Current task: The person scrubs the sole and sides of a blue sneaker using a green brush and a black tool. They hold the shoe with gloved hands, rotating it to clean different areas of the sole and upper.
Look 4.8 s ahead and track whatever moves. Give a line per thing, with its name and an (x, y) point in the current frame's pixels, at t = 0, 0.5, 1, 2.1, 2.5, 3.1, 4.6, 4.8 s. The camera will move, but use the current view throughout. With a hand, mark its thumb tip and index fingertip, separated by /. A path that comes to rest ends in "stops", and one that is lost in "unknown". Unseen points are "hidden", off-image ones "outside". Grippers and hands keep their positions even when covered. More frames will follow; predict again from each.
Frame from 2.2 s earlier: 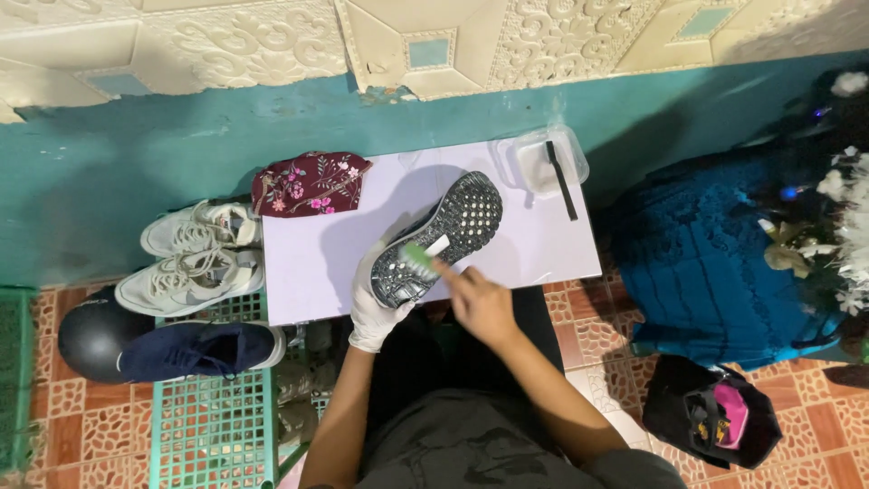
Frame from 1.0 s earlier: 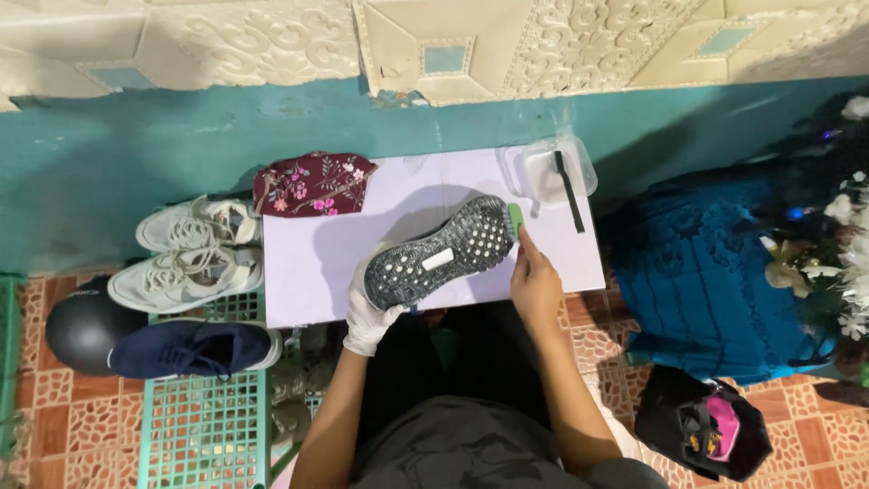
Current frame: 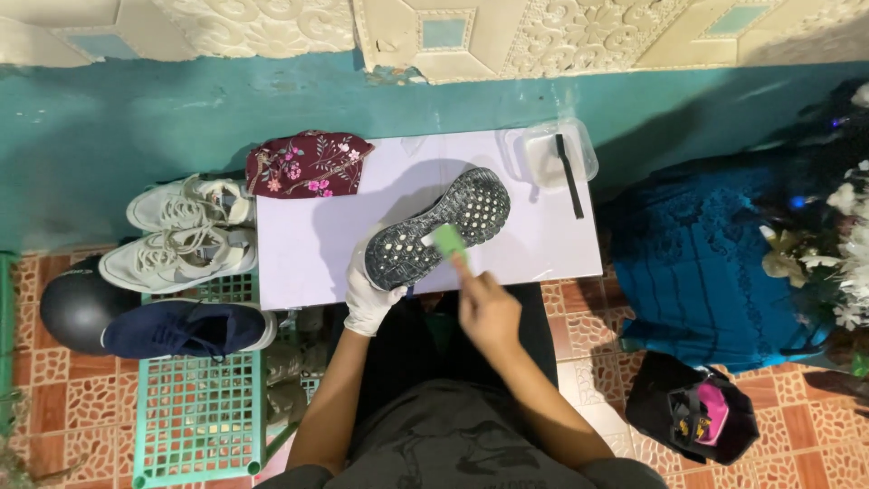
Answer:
green scrub brush: (452, 247) (684, 280) (817, 384) (375, 278) (356, 282) (402, 270) (464, 250) (456, 253)
right hand: (465, 288)/(454, 275) (615, 343)/(618, 344) (575, 333)/(572, 343) (411, 296)/(388, 287) (397, 297)/(372, 290) (436, 290)/(416, 282) (478, 270)/(478, 246) (470, 268)/(471, 248)

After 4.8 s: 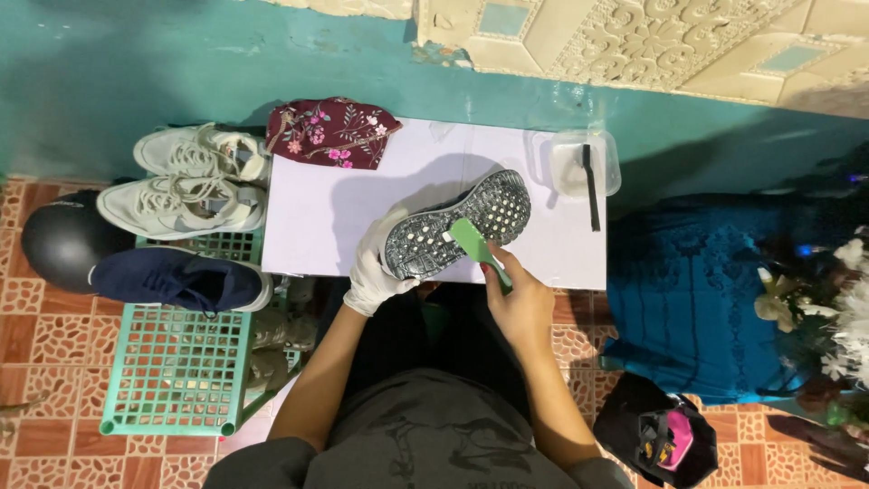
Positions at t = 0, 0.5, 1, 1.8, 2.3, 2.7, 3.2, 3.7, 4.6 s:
green scrub brush: (477, 247) (490, 238) (579, 196) (568, 178) stops
long thin black brush: (592, 187) (592, 187) (592, 187) (591, 184) (592, 201) (606, 206) (593, 214) (537, 241) (536, 243)
left hand: (424, 287)/(403, 213) (426, 289)/(406, 212) (424, 288)/(406, 213) (425, 287)/(405, 212) (428, 290)/(408, 214) (418, 278)/(398, 208) (415, 273)/(399, 207) (393, 266)/(385, 201) (398, 272)/(388, 202)
right hand: (484, 264)/(488, 244) (495, 261)/(501, 238) (564, 225)/(589, 201) (583, 214)/(600, 195) (587, 242)/(592, 225) (601, 241)/(591, 235) (590, 258)/(583, 250) (551, 261)/(551, 249) (554, 265)/(555, 251)

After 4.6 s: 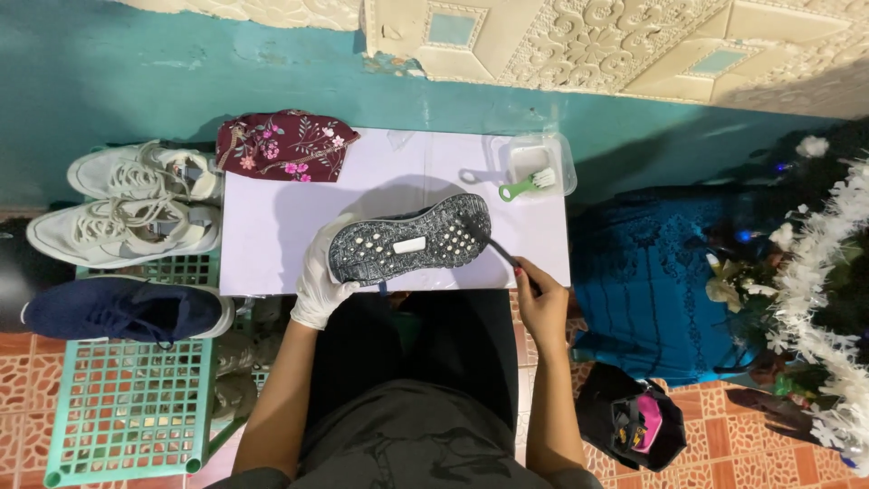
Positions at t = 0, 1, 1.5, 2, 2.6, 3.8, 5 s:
long thin black brush: (500, 250) (436, 268) (438, 266) (466, 271) (498, 257) (511, 258) (507, 240)
right hand: (518, 270)/(517, 256) (458, 301)/(445, 295) (461, 290)/(456, 300) (486, 286)/(480, 298) (512, 273)/(507, 279) (528, 275)/(522, 259) (524, 257)/(521, 243)

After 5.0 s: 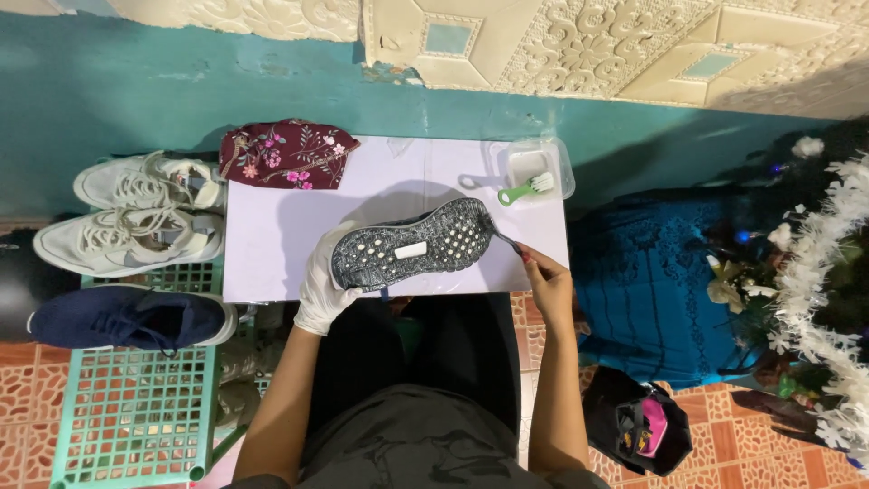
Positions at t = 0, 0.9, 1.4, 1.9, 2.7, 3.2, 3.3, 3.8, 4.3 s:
long thin black brush: (508, 240) (516, 236) (513, 238) (514, 240) (504, 227) (496, 224) (493, 228) (486, 230) (486, 239)
right hand: (525, 256)/(522, 243) (532, 254)/(528, 239) (531, 254)/(526, 239) (533, 258)/(528, 241) (520, 245)/(516, 228) (512, 243)/(507, 226) (506, 238)/(499, 225) (499, 244)/(494, 230) (501, 251)/(495, 237)

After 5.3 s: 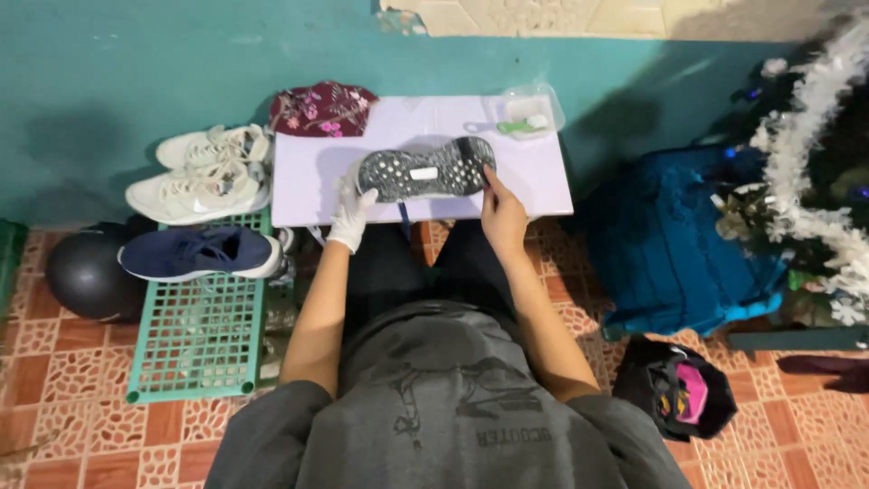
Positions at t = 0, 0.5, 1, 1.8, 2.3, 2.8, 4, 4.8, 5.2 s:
long thin black brush: (477, 166) (472, 194) (470, 192) (485, 201) (492, 200) (488, 197) (475, 204) (469, 199) (422, 221)
right hand: (488, 190)/(485, 167) (480, 219)/(474, 192) (492, 219)/(481, 199) (499, 218)/(493, 225) (510, 215)/(501, 228) (501, 211)/(499, 218) (480, 219)/(475, 235) (468, 223)/(465, 223) (437, 237)/(431, 238)

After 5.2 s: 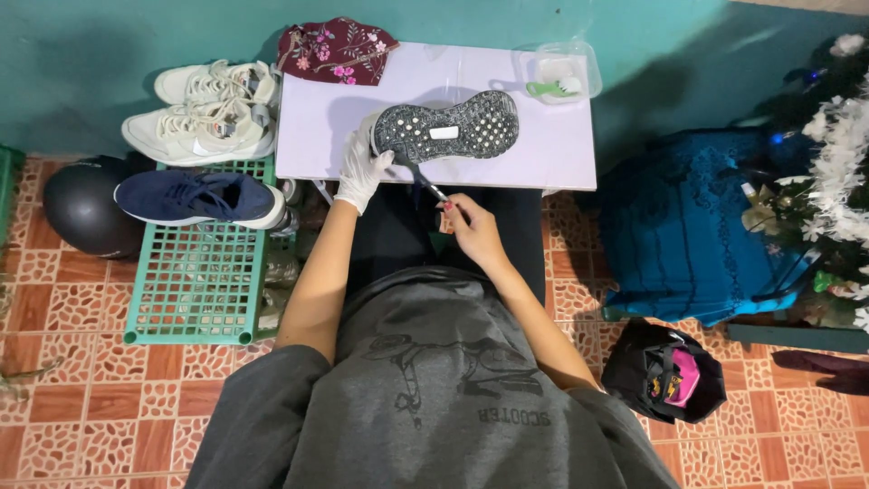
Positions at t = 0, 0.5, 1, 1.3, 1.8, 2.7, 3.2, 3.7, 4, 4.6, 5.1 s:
long thin black brush: (430, 187) (450, 183) (435, 174) (435, 160) (440, 174) (453, 154) (457, 171) (461, 165) (482, 159) (464, 162) (480, 161)
right hand: (446, 206)/(440, 207) (476, 212)/(467, 185) (447, 186)/(437, 172) (449, 177)/(436, 167) (471, 197)/(459, 185) (476, 201)/(470, 166) (478, 201)/(469, 178) (480, 198)/(472, 172) (498, 186)/(494, 165) (484, 192)/(478, 169) (495, 186)/(490, 165)

